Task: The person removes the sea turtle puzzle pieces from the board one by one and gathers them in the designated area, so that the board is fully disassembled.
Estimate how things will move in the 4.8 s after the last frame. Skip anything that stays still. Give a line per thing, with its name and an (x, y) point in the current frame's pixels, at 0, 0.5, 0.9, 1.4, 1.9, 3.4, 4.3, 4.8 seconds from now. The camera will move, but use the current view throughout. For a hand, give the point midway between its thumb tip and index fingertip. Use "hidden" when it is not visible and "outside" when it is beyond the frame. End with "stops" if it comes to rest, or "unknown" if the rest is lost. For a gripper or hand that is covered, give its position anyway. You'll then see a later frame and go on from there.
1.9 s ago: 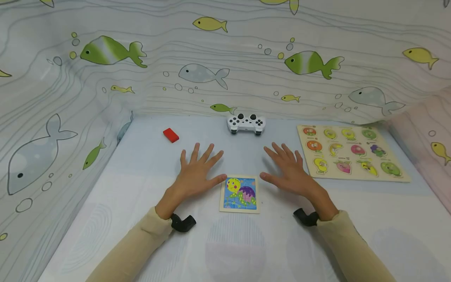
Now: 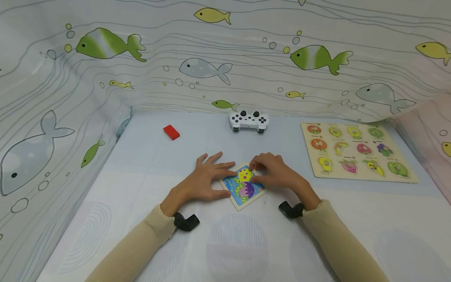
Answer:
yellow and blue corner puzzle piece: (245, 172) (245, 172) (245, 172) (246, 173) (247, 173) (249, 163) (251, 153) (245, 150)
right hand: (247, 177) (244, 175) (244, 175) (245, 176) (245, 176) (246, 164) (246, 153) (239, 148)

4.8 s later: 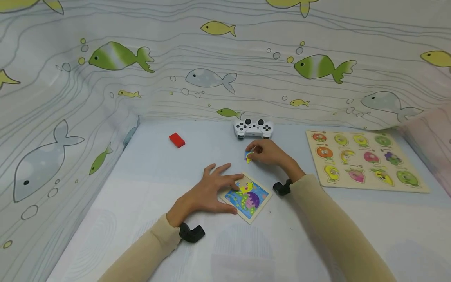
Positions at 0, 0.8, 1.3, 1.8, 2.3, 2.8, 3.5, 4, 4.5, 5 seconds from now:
right hand: (244, 155) (244, 156) (244, 152) (252, 163) (251, 179) (250, 180) (248, 179) (248, 177) (247, 152) (244, 149)

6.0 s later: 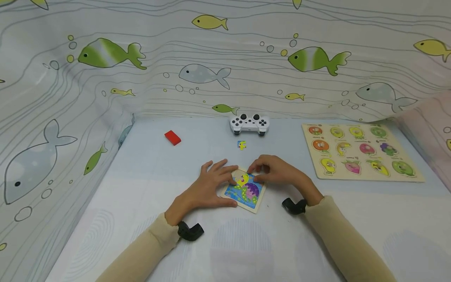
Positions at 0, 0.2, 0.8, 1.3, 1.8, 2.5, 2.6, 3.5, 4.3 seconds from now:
blue and yellow edge puzzle piece: (247, 179) (247, 179) (246, 179) (246, 180) (246, 179) (247, 178) (247, 178) (247, 176) (254, 164)
right hand: (247, 178) (244, 178) (243, 178) (245, 178) (246, 178) (246, 178) (246, 178) (243, 176) (252, 164)

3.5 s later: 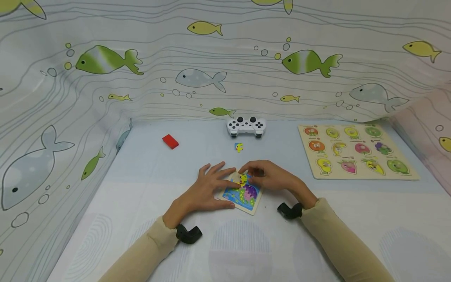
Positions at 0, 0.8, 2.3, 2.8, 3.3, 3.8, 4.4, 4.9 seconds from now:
blue and yellow edge puzzle piece: (245, 178) (251, 166) (256, 150) stops
right hand: (240, 177) (249, 166) (255, 148) stops

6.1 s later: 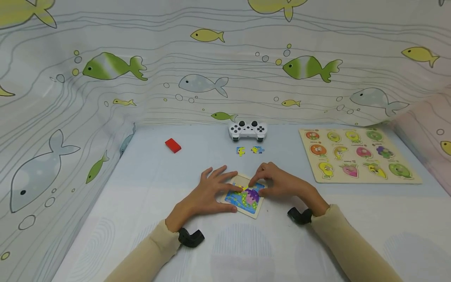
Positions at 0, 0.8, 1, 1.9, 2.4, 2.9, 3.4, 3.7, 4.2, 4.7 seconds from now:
blue and purple corner puzzle piece: (258, 188) (259, 188) (259, 188) (259, 186) (259, 187) (259, 187) (258, 186) (258, 182) (272, 171) (279, 164)
right hand: (251, 191) (253, 195) (253, 195) (252, 191) (252, 191) (253, 190) (252, 189) (254, 183) (269, 170) (276, 164)

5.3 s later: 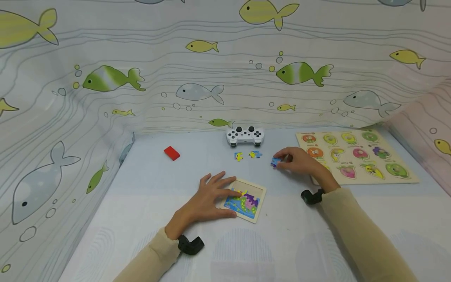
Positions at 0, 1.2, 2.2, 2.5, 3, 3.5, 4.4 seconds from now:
blue and purple corner puzzle piece: (276, 163) (272, 156) (271, 154) stops
right hand: (273, 163) (268, 155) (268, 155) (262, 162) (252, 178) (243, 192) (241, 196)

